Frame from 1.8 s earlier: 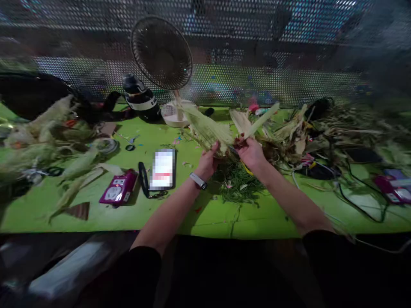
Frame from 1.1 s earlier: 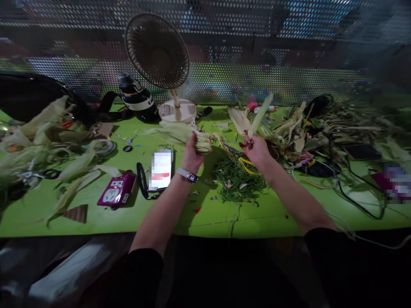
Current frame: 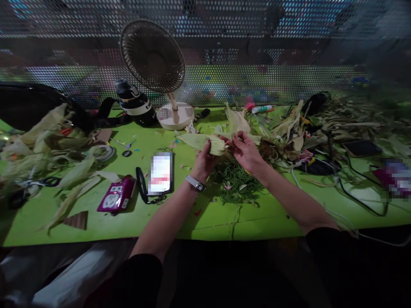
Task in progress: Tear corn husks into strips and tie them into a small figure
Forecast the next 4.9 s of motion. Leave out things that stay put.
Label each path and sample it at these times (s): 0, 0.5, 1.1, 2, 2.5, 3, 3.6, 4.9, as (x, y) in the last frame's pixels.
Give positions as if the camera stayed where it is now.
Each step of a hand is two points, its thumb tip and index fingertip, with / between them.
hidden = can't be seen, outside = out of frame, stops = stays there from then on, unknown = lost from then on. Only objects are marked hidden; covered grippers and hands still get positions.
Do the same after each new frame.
bundle of green corn husks: (205, 143) (206, 139) (206, 135) (219, 132) (221, 132) (219, 133) (219, 130) (230, 132)
right hand: (228, 136)/(234, 140) (234, 148)/(234, 152) (220, 151)/(220, 147) (225, 149)/(224, 149) (225, 148)/(227, 149) (222, 150)/(223, 149) (223, 146)/(222, 144) (232, 141)/(235, 143)

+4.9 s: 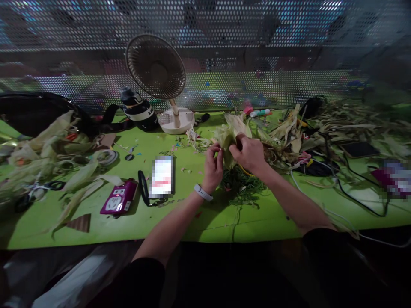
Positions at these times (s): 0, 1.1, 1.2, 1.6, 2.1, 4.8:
bundle of green corn husks: (229, 135) (221, 140) (223, 140) (225, 140) (225, 144) (243, 126)
left hand: (222, 149)/(220, 151) (183, 140)/(190, 135) (187, 139)/(196, 137) (194, 142)/(199, 138) (205, 140)/(213, 136) (223, 138)/(219, 133)
right hand: (231, 144)/(234, 145) (260, 126)/(260, 126) (262, 124)/(259, 124) (241, 132)/(236, 128) (237, 136)/(232, 133) (249, 131)/(250, 134)

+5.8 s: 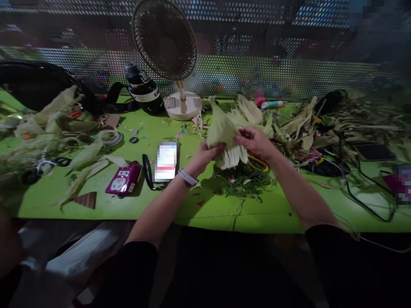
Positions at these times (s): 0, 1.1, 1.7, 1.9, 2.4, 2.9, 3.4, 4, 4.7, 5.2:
broad pale green corn husk leaf: (224, 137) (199, 137) (202, 129) (205, 125) (208, 121) (211, 124) (219, 135) (228, 141) (230, 145) (229, 148)
yellow-handled scissors: (256, 161) (252, 154) (256, 144) (260, 145) (255, 151) (256, 150) (252, 160) (254, 169) stops
left hand: (227, 145)/(222, 144) (214, 135)/(209, 134) (223, 124)/(217, 125) (219, 118)/(215, 118) (222, 113)/(216, 111) (228, 116)/(223, 116) (232, 144)/(226, 138) (225, 151)/(221, 152) (224, 150)/(223, 150) (226, 156)/(222, 155)

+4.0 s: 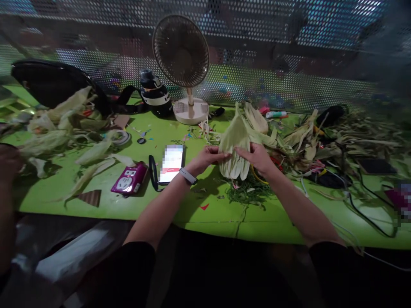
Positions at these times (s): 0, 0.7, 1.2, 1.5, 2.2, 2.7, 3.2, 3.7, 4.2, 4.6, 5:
broad pale green corn husk leaf: (235, 147) (236, 151) (235, 154) (236, 155) (233, 155) (234, 155) (233, 155) (233, 155) (232, 155) (231, 152) (234, 148)
left hand: (232, 156)/(227, 157) (231, 156)/(229, 155) (232, 161)/(228, 160) (229, 160)/(228, 158) (231, 155)/(229, 157) (231, 158)/(229, 159) (231, 162)/(229, 160) (231, 164)/(229, 162) (228, 161)/(226, 163) (226, 161)/(225, 164) (226, 157)/(225, 162)
right hand: (234, 150)/(236, 150) (232, 156)/(235, 152) (232, 158)/(233, 154) (235, 159)/(239, 159) (235, 159)/(231, 156) (232, 161)/(229, 156) (230, 161)/(231, 161) (230, 164)/(229, 160) (232, 160)/(234, 163) (231, 160)/(234, 159) (234, 158)/(237, 159)

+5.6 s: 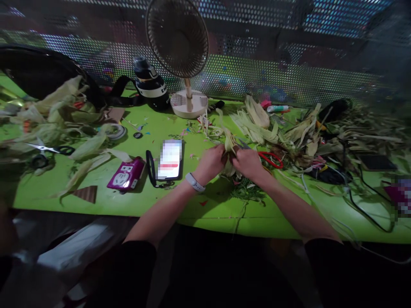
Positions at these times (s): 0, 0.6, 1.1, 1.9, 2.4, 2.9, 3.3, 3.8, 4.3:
broad pale green corn husk leaf: (229, 147) (231, 155) (235, 149) (214, 141) (200, 131) (227, 148) (231, 144) stops
torn corn husk piece: hidden hidden hidden (260, 145) (253, 150) hidden hidden hidden hidden
left hand: (226, 154)/(226, 156) (228, 147)/(223, 146) (227, 146)/(227, 144) (213, 137)/(213, 144) (198, 125)/(201, 126) (228, 138)/(227, 141) (232, 145)/(226, 148) (233, 152)/(228, 153) (231, 154)/(226, 158)
right hand: (233, 155)/(234, 153) (233, 149)/(234, 150) (231, 152)/(231, 147) (252, 134)/(260, 140) (243, 145)/(246, 145) (224, 148)/(232, 154) (229, 149)/(235, 150) (228, 155)/(231, 155) (228, 152)/(238, 158)

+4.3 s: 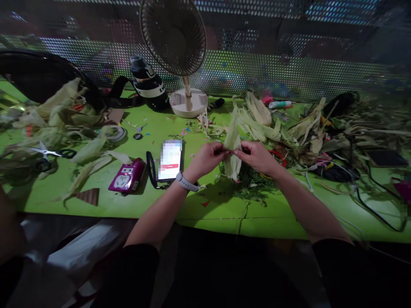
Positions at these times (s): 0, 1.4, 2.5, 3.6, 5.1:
broad pale green corn husk leaf: (233, 145) (230, 149) (235, 155) (226, 154) (229, 159)
left hand: (232, 153)/(227, 158) (226, 152)/(227, 155) (237, 154)/(230, 155) (226, 157)/(223, 163) (224, 150)/(225, 151)
right hand: (228, 152)/(239, 157) (233, 152)/(234, 157) (231, 152)/(232, 149) (235, 158)/(238, 160) (232, 155)/(236, 152)

